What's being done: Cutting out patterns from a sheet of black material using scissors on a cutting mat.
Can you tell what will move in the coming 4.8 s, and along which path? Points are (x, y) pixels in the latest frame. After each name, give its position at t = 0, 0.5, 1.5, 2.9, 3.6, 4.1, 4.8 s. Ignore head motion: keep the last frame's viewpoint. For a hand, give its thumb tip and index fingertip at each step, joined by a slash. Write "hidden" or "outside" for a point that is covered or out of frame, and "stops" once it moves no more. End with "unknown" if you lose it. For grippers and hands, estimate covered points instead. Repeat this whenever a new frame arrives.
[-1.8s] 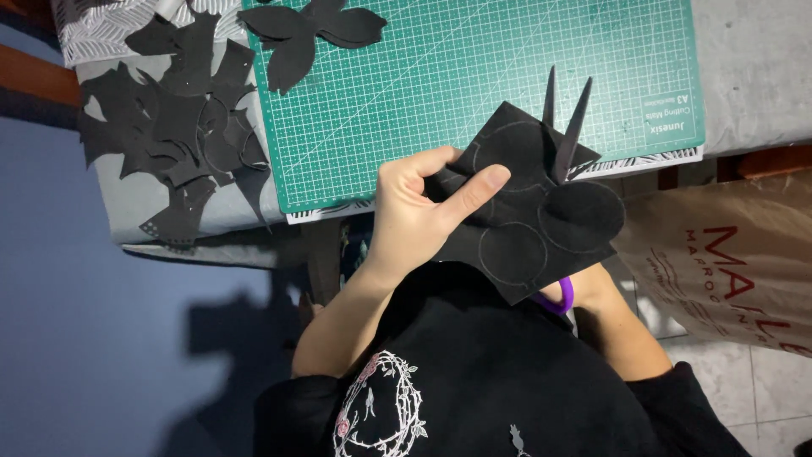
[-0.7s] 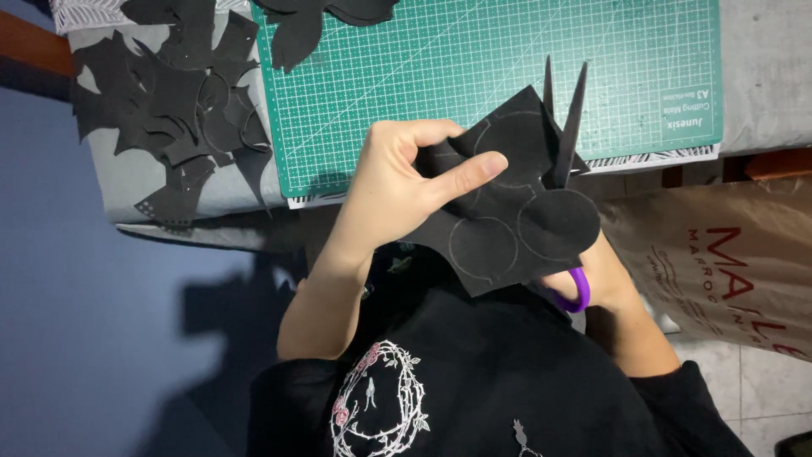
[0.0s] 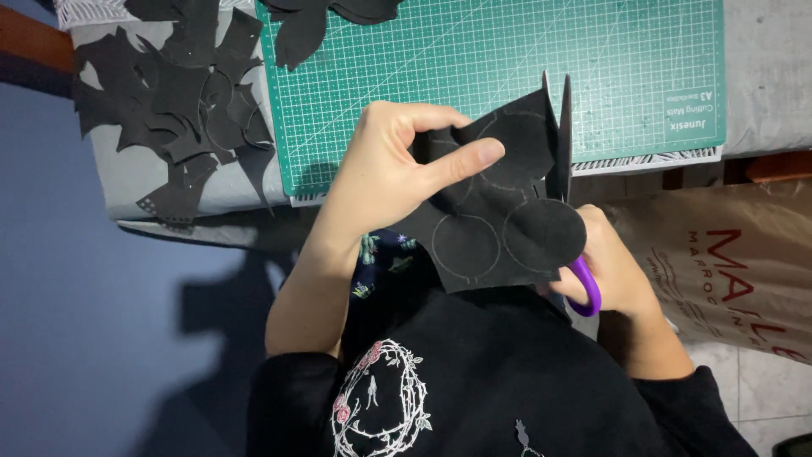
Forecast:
purple-handled scissors: (563, 193) (565, 205) (564, 212) (584, 223) (519, 196) (533, 197) (547, 197)
black sheet with traced circles: (495, 197) (483, 208) (472, 213) (466, 213) (437, 109) (466, 100) (475, 124)
left hand: (493, 154)/(487, 150) (499, 163)/(486, 150) (496, 155)/(481, 162) (504, 164)/(490, 154) (425, 163)/(451, 121) (515, 153)/(491, 108) (515, 181)/(513, 184)
right hand: (541, 276)/(544, 265) (545, 276)/(545, 255) (549, 278)/(536, 251) (578, 282)/(589, 282) (481, 251)/(497, 260) (491, 248)/(504, 259) (490, 258)/(501, 245)

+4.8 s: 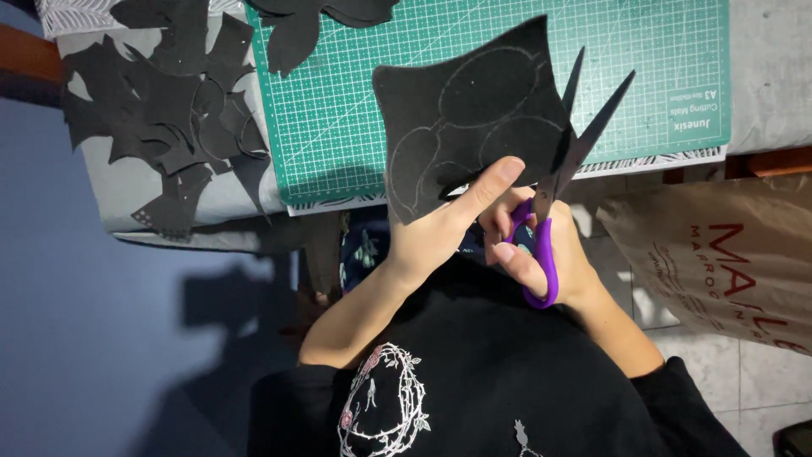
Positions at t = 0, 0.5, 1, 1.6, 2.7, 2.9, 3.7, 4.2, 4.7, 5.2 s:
purple-handled scissors: (547, 193) (550, 199) (556, 202) (563, 199) (573, 183) (578, 178) (579, 186) (685, 172) (585, 183) (589, 127)
black sheet with traced circles: (472, 121) (469, 114) (469, 105) (482, 102) (496, 122) (501, 138) (508, 172) (409, 149) (407, 171) (469, 149)
thin black offcut strip: hidden hidden hidden hidden hidden hidden hidden (606, 120) (562, 154) hidden
left hand: (513, 178)/(512, 181) (511, 169)/(498, 146) (518, 176)/(500, 124) (517, 174)/(505, 137) (492, 164)/(472, 171) (500, 181)/(487, 183) (518, 209)/(505, 195) (435, 187)/(410, 160) (417, 204)/(397, 183) (456, 164)/(451, 99)
right hand: (488, 255)/(500, 242) (499, 254)/(518, 252) (511, 256)/(531, 258) (518, 258)/(540, 257) (543, 273)/(527, 250) (530, 276)/(521, 251) (521, 253)/(523, 253) (616, 225)/(604, 219) (537, 219)/(552, 177) (513, 198)/(547, 190)

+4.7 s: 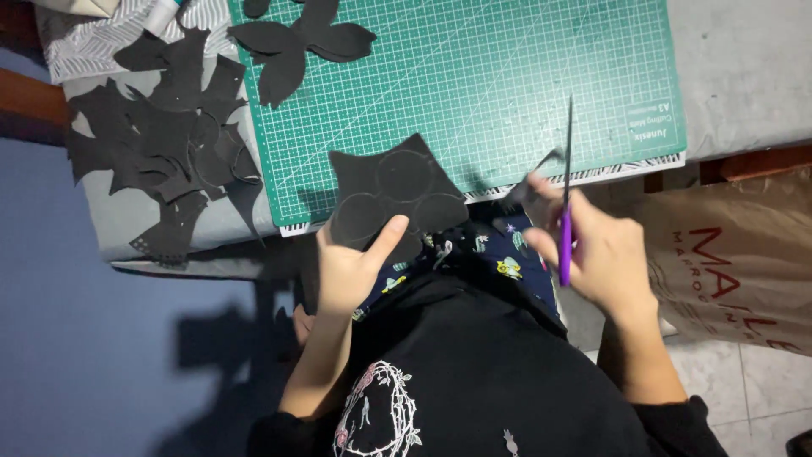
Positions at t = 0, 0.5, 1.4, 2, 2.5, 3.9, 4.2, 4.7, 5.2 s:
purple-handled scissors: (566, 197) (564, 145) (531, 272) (506, 229) stops
black sheet with traced circles: (396, 193) (452, 170) (469, 98) (477, 99) (477, 102) (469, 117) (467, 119) (465, 118) (461, 116)
left hand: (407, 224)/(388, 204) (438, 185)/(432, 125) (459, 185)/(453, 123) (468, 183)/(463, 124) (475, 191)/(465, 158) (478, 203)/(469, 189) (491, 204)/(484, 190) (490, 203)/(478, 193) (489, 190)/(468, 165)
right hand: (522, 233)/(535, 193) (498, 214)/(529, 205) (531, 349)/(529, 317) (487, 309)/(497, 267) (487, 300)/(505, 273) (498, 306)/(480, 278) (497, 302)/(479, 275) (495, 301)/(486, 279) (492, 303)/(490, 283)

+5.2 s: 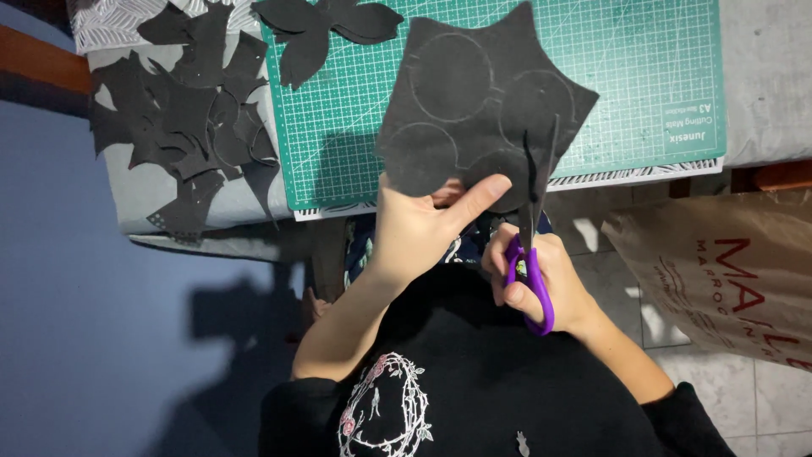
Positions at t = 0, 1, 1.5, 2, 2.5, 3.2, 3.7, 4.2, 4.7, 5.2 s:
purple-handled scissors: (530, 226) (533, 230) (535, 228) (534, 230) (537, 227) (538, 233) (536, 232) (539, 235) (543, 238) (533, 242)
black sheet with traced circles: (483, 107) (498, 111) (509, 114) (504, 113) (524, 116) (525, 122) (538, 131) (544, 135) (549, 146) (549, 125)
left hand: (509, 184)/(488, 158) (497, 192)/(480, 167) (506, 191)/(488, 173) (500, 194)/(477, 169) (510, 194)/(491, 168) (505, 194)/(484, 163) (513, 200)/(502, 146) (514, 201)/(503, 133) (514, 204)/(495, 151) (508, 168)/(508, 73)
right hand: (507, 300)/(505, 280) (509, 299)/(516, 284) (511, 301)/(513, 277) (513, 301)/(526, 283) (519, 306)/(515, 275) (513, 304)/(534, 287) (514, 303)/(524, 281) (518, 306)/(539, 289) (525, 311)/(549, 294) (525, 312)/(522, 296)

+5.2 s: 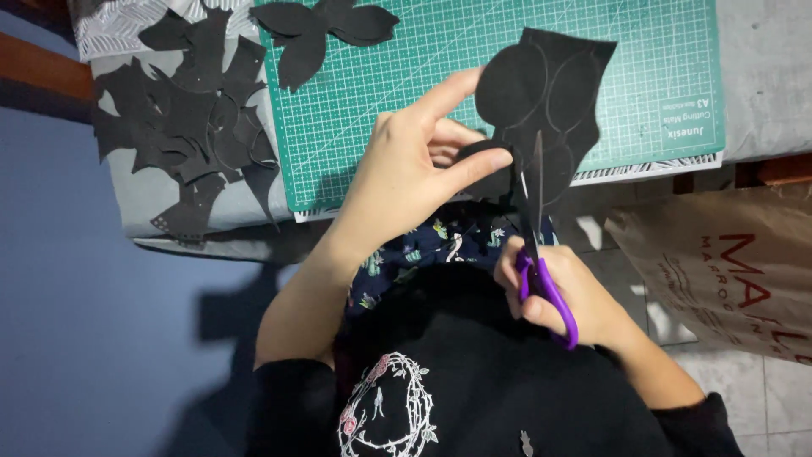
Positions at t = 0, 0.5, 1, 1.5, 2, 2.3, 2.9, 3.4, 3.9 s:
purple-handled scissors: (530, 239) (544, 225) (547, 226) (552, 232) (551, 230) (552, 229) (557, 229) stops
black sheet with traced circles: (543, 121) (581, 138) (590, 140) (591, 141) (581, 149) (584, 149) (579, 150) (583, 162) (556, 162)
left hand: (503, 165)/(501, 70) (524, 185)/(530, 84) (520, 184)/(530, 78) (521, 191)/(538, 82) (519, 204)/(549, 98) (518, 203)/(551, 96) (519, 202)/(566, 100) (519, 212)/(574, 104) (513, 210)/(573, 112)
right hand: (522, 308)/(521, 293) (533, 295)/(527, 278) (526, 294)/(540, 283) (532, 306)/(553, 289) (538, 309)/(553, 283) (539, 308)/(563, 283) (547, 310)/(562, 275) (552, 305)/(584, 276) (553, 304)/(588, 275)

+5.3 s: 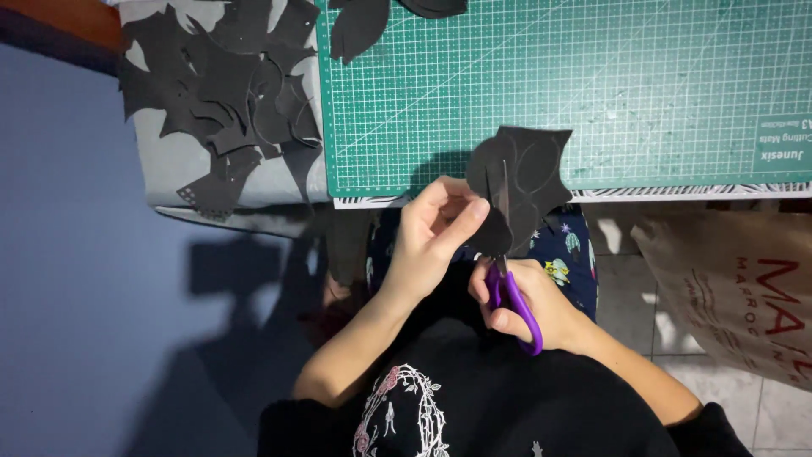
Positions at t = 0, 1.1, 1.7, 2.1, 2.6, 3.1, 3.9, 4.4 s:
purple-handled scissors: (501, 254) (521, 254) (525, 254) (533, 251) (536, 252) (560, 241) (572, 240) (567, 239)
black sheet with traced circles: (518, 185) (532, 188) (535, 190) (561, 183) (568, 187) (606, 162) (604, 157) (606, 155)
left hand: (484, 206)/(480, 203) (505, 217)/(501, 219) (511, 216)/(510, 210) (528, 195)/(532, 203) (530, 196)/(538, 201) (542, 188)/(549, 191) (540, 198)/(558, 190) (547, 193)/(567, 171)
right hand: (491, 330)/(487, 305) (489, 318)/(499, 300) (489, 313)/(508, 308) (497, 309)/(514, 299) (500, 306)/(520, 303) (550, 312)/(513, 291) (563, 314)/(524, 294) (555, 315)/(532, 299)

